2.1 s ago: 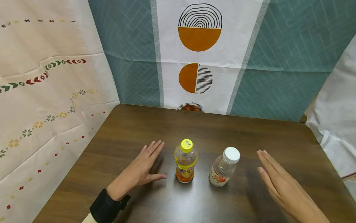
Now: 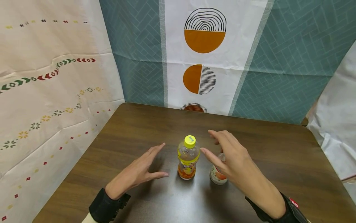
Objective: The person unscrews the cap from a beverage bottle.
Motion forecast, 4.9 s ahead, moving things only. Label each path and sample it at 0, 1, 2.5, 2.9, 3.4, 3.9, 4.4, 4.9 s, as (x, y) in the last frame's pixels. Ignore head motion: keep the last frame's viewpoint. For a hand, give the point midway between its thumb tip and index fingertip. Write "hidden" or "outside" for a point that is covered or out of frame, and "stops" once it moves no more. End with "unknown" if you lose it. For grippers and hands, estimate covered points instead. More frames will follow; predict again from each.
clear bottle with yellow and orange label: (188, 160) (188, 160) (186, 162) (186, 161) (184, 162) (184, 164) (180, 165) (182, 167)
right hand: (204, 143) (187, 139) (188, 146) (189, 146) (190, 146) (189, 148) (185, 151) (186, 147)

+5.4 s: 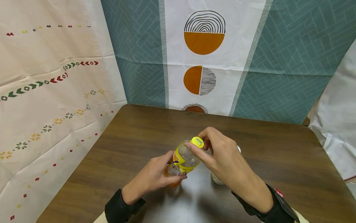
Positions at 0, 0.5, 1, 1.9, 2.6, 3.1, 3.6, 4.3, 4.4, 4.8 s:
clear bottle with yellow and orange label: (182, 163) (183, 168) (184, 175) (183, 166) (182, 158) (184, 161) (185, 166) (184, 167) (184, 165) (182, 161)
yellow bottle cap: (197, 143) (198, 146) (197, 151) (199, 146) (203, 141) (203, 143) (203, 147) stops
left hand: (182, 168) (183, 174) (183, 180) (182, 171) (181, 164) (182, 168) (183, 173) (182, 173) (181, 171) (178, 167)
right hand: (193, 145) (193, 150) (191, 157) (194, 147) (198, 143) (198, 146) (198, 153) (198, 151) (200, 150) (202, 154)

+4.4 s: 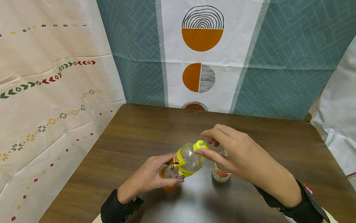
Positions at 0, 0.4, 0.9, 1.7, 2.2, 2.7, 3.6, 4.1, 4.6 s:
clear bottle with yellow and orange label: (183, 165) (181, 160) (182, 162) (184, 180) (184, 172) (183, 159) (182, 160) (181, 163) (182, 164)
yellow bottle cap: (201, 146) (202, 148) (202, 149) (200, 158) (200, 150) (200, 141) (199, 142) (197, 145) (199, 145)
left hand: (181, 171) (177, 166) (178, 168) (182, 186) (182, 179) (180, 168) (180, 169) (180, 170) (181, 172)
right hand: (199, 150) (201, 154) (201, 153) (195, 164) (197, 152) (200, 142) (196, 147) (194, 150) (194, 151)

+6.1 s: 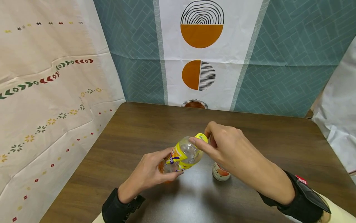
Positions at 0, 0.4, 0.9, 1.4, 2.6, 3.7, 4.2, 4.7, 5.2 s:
clear bottle with yellow and orange label: (181, 156) (181, 156) (181, 157) (183, 163) (183, 155) (182, 155) (182, 160) stops
yellow bottle cap: (201, 139) (200, 137) (199, 139) (202, 146) (200, 133) (199, 133) (198, 138) stops
left hand: (179, 164) (179, 163) (178, 165) (181, 172) (182, 165) (181, 164) (181, 167) stops
right hand: (198, 142) (198, 141) (197, 145) (198, 153) (199, 139) (196, 137) (195, 144) (193, 146) (193, 141)

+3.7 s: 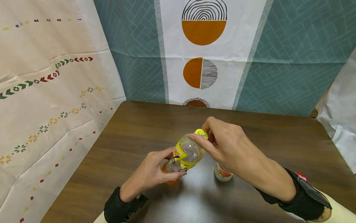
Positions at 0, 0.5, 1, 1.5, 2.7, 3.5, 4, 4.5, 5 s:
clear bottle with yellow and orange label: (183, 156) (184, 162) (184, 165) (184, 163) (184, 157) stops
yellow bottle cap: (201, 135) (199, 140) (200, 142) (201, 141) (204, 139) (204, 144) (205, 143) stops
right hand: (198, 139) (196, 146) (195, 149) (194, 144) (198, 145) (196, 150) (199, 142) (205, 146) (204, 147)

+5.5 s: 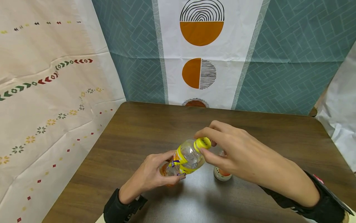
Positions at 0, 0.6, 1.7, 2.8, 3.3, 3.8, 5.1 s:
yellow bottle cap: (203, 144) (202, 146) (202, 144) (200, 140) (201, 141) (201, 142) (224, 128)
right hand: (197, 148) (197, 150) (199, 144) (197, 144) (198, 146) (197, 146) (218, 134)

